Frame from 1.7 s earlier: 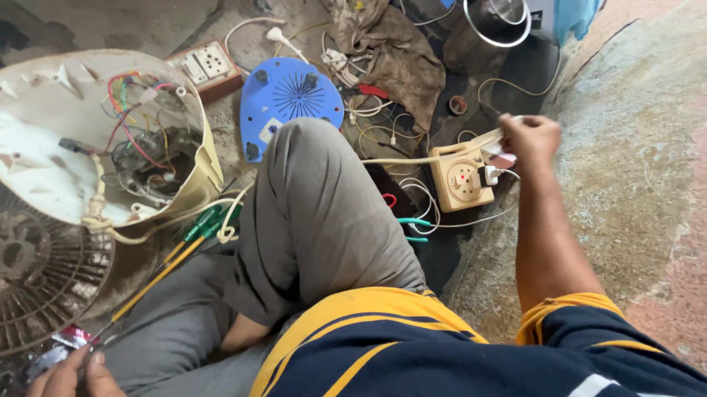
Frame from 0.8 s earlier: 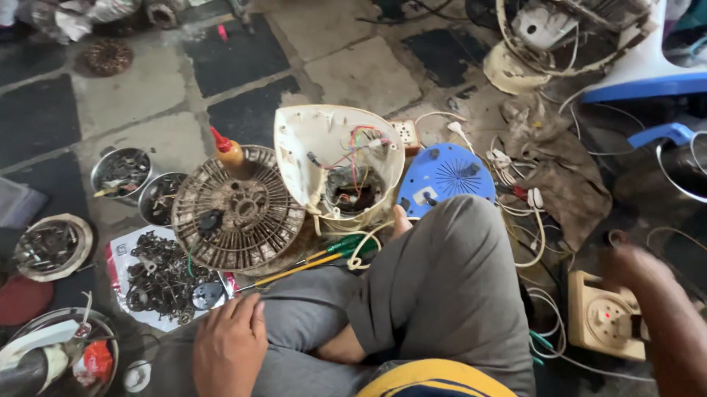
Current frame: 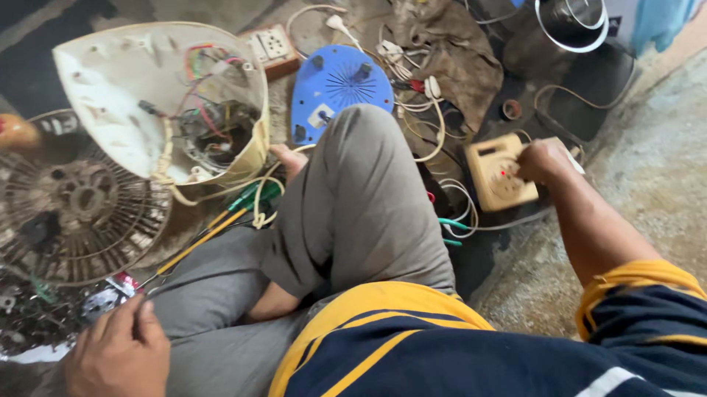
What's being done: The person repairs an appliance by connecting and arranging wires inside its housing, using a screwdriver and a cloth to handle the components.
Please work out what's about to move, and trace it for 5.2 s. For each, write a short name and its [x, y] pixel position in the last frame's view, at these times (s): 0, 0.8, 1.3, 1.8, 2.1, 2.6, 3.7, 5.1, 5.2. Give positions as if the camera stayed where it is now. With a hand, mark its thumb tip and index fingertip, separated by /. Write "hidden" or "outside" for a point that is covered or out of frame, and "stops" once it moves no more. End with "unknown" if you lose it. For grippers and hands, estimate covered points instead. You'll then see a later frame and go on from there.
white plastic appliance housing: [168, 101] [168, 101] [168, 101] [168, 101] [168, 101] [168, 101] [160, 102] [119, 114] [117, 114]
cream power cord with white plug: [432, 88] [432, 88] [425, 76] [545, 121] [527, 145] [516, 152] hidden hidden hidden
beige extension socket reel: [499, 172] [489, 151] stops
charger adapter with white cable: [530, 168] [541, 217] [526, 207] [512, 199] [512, 199] [512, 199] hidden hidden hidden
left hand: [144, 305]/[140, 304] [140, 317]/[135, 310] [148, 298]/[139, 291] [144, 314]/[137, 310] [129, 305]/[126, 307] [134, 320]/[130, 312] [48, 160]/[57, 150] [48, 145]/[65, 142] [47, 145]/[68, 143]
right hand: [517, 173]/[520, 164] [537, 195]/[534, 193] [417, 80]/[435, 86] [540, 101]/[555, 78] [523, 153]/[518, 137] [518, 165]/[507, 147] [210, 45]/[209, 53] [210, 57]/[195, 63] [207, 63]/[197, 64]

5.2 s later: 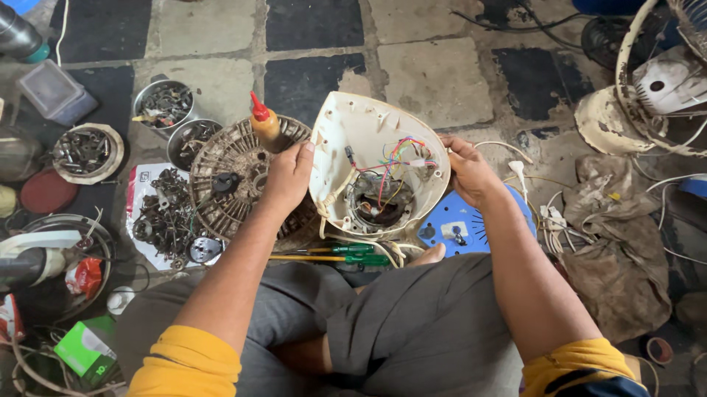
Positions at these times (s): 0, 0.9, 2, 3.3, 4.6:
right hand: [438, 148]/[429, 143] [437, 151]/[435, 143] [439, 148]/[427, 157] [436, 164]/[427, 159] [434, 171]/[432, 155]

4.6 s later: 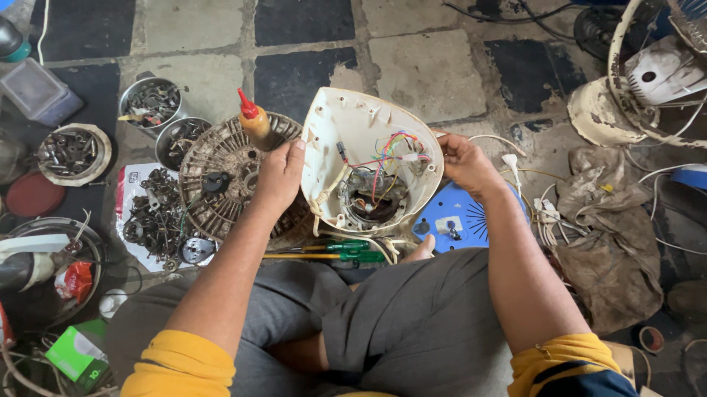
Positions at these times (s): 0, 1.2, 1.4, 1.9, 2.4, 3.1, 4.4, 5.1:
right hand: [431, 164]/[429, 147] [434, 166]/[433, 154] [434, 165]/[432, 152] [435, 148]/[432, 151] [434, 148]/[431, 152] [433, 149]/[426, 150] [432, 145]/[425, 152] [426, 157]/[422, 153]

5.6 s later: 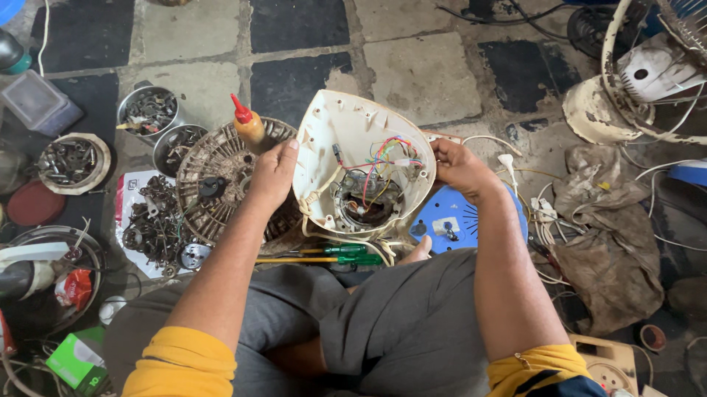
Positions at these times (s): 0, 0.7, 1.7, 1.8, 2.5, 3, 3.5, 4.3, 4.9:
white plastic appliance housing: [362, 163] [364, 163] [361, 167] [361, 167] [355, 163] [358, 166] [357, 162] [353, 161] [350, 148]
cream power cord with white plug: hidden hidden outside outside outside [626, 391] [637, 378] hidden hidden
left hand: [294, 143]/[299, 143] [293, 143]/[298, 142] [292, 143]/[302, 143] [292, 142]/[300, 141] [286, 143]/[294, 144] [291, 145]/[296, 143] [293, 146]/[294, 140] [379, 180]/[380, 147] [370, 176]/[377, 148]
right hand: [422, 168]/[418, 154] [433, 169]/[425, 154] outside/[629, 385] outside/[627, 382] outside/[621, 389] [605, 396]/[621, 370] [615, 385]/[622, 355] [459, 168]/[455, 153] [414, 152]/[417, 144]

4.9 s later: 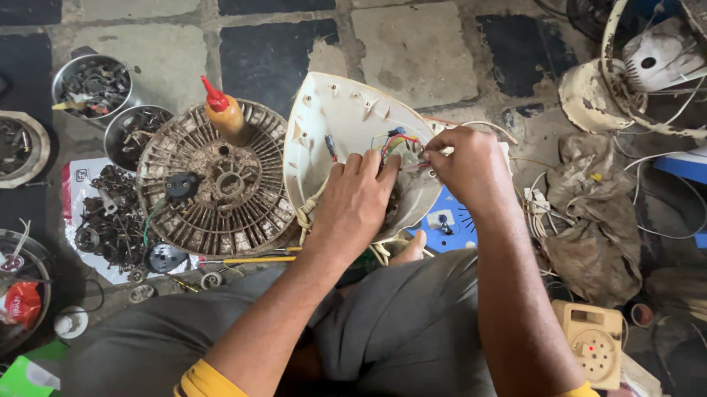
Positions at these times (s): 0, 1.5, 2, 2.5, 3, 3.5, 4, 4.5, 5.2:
white plastic appliance housing: [359, 154] [360, 162] [378, 166] [378, 167] [379, 168] [377, 166] [372, 169] [373, 171] [367, 166]
bundle of coloured wires: [402, 148] [405, 148] [405, 149] [418, 151] [413, 156] [411, 154] stops
left hand: [383, 187]/[390, 155] [391, 182]/[398, 154] [369, 161]/[376, 144] [410, 136]/[407, 134] [396, 153]/[406, 142] [404, 138]/[406, 136] [393, 139]/[386, 151] [405, 133]/[387, 149] [395, 139]/[393, 135]
right hand: [427, 156]/[430, 147] [427, 154]/[429, 145] [435, 143]/[436, 138] [440, 147]/[441, 141] [440, 154]/[442, 145] [440, 152]/[441, 145] [441, 153]/[439, 146] [440, 157]/[439, 150] [443, 132]/[439, 126]

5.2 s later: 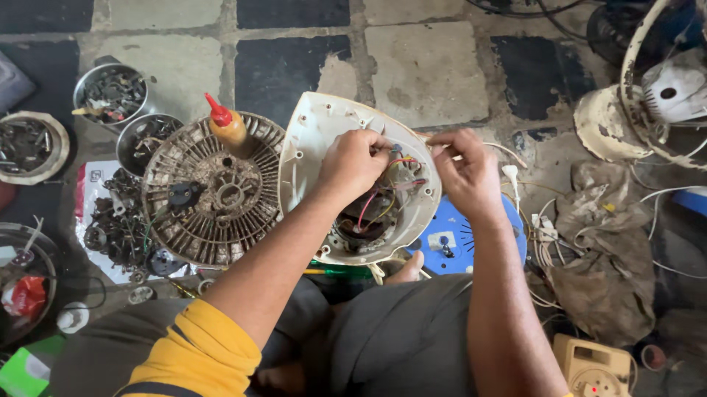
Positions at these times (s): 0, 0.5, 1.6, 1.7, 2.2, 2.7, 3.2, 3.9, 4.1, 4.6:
white plastic appliance housing: [358, 179] [361, 175] [365, 176] [365, 174] [372, 175] stops
right hand: [437, 149]/[433, 143] [402, 154]/[393, 144] [412, 141]/[402, 137] [403, 144]/[402, 143] [413, 154]/[411, 147] [410, 152]/[401, 146] [417, 163]/[406, 153] [412, 148]/[406, 139] [413, 155]/[406, 144] [410, 150]/[414, 144]

